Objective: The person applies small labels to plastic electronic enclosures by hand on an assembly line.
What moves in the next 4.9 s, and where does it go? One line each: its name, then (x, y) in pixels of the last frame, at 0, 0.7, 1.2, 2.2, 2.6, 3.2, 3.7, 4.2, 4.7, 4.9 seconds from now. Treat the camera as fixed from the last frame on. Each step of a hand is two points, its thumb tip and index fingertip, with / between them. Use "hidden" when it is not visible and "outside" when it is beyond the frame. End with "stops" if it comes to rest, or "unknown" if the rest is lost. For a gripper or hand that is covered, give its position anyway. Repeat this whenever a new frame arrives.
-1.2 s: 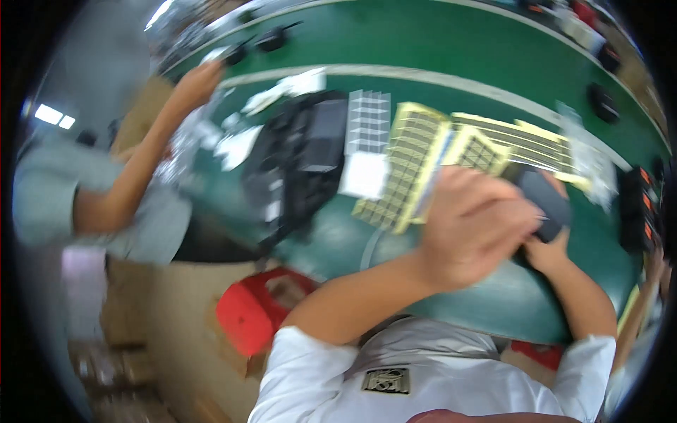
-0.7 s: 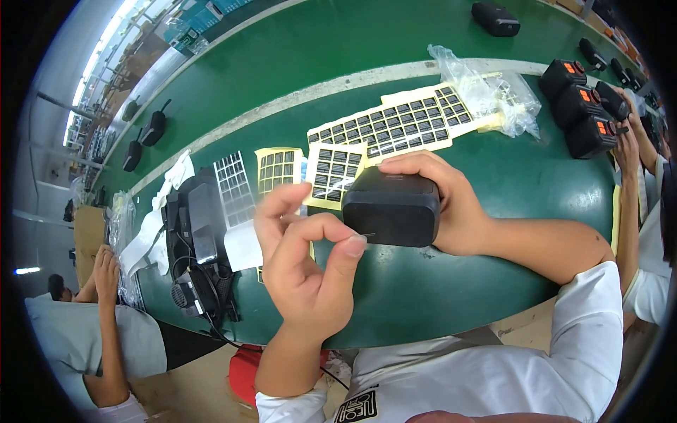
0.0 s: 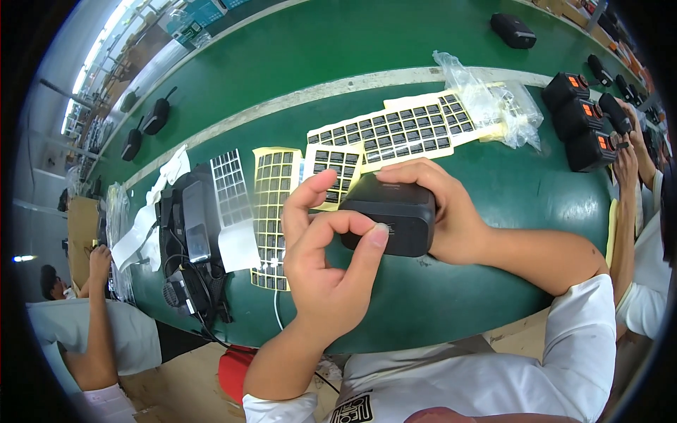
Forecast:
black speaker enclosure with strap: (391, 216) (413, 197) (355, 31) outside stops
small yellow sheet of black labels: (333, 173) (333, 173) (333, 173) (378, 213) (384, 207) (362, 211) (364, 223) (374, 224) (381, 224) (381, 222)
small black label: (389, 229) (428, 192) hidden hidden hidden hidden hidden hidden hidden hidden
left hand: (379, 233)/(369, 228) (311, 195)/(282, 186) (348, 187)/(300, 154) (345, 211)/(324, 184) (356, 216)/(334, 180) (356, 201)/(336, 165) (350, 202)/(340, 199) (353, 204)/(339, 187) (343, 208)/(338, 194) (342, 206)/(335, 191)
right hand: (402, 224)/(383, 177) (405, 219)/(401, 155) (382, 37)/(354, 8) (372, 226)/(344, 186) (362, 186)/(363, 160) (382, 176)/(381, 174) (379, 188)/(389, 186) (371, 196)/(373, 192) (369, 186)/(373, 188) (370, 189)/(374, 189)

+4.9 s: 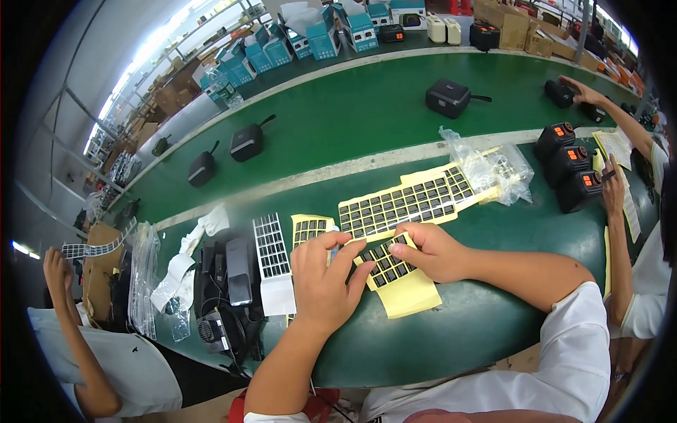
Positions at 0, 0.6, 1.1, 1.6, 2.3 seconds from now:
small yellow sheet of black labels: (399, 274) (408, 272) (411, 275) (419, 279) (390, 290)
small label with white backing: hidden (370, 248) (364, 249) (392, 243) (339, 257)
left hand: (367, 263)/(362, 252) (358, 268)/(368, 252) (374, 271)/(367, 252) (378, 266)/(386, 250) (343, 264)/(325, 255)
right hand: (390, 250)/(392, 250) (389, 242)/(387, 247) (388, 251)/(393, 249) (388, 249)/(407, 250) (332, 163)/(326, 127)

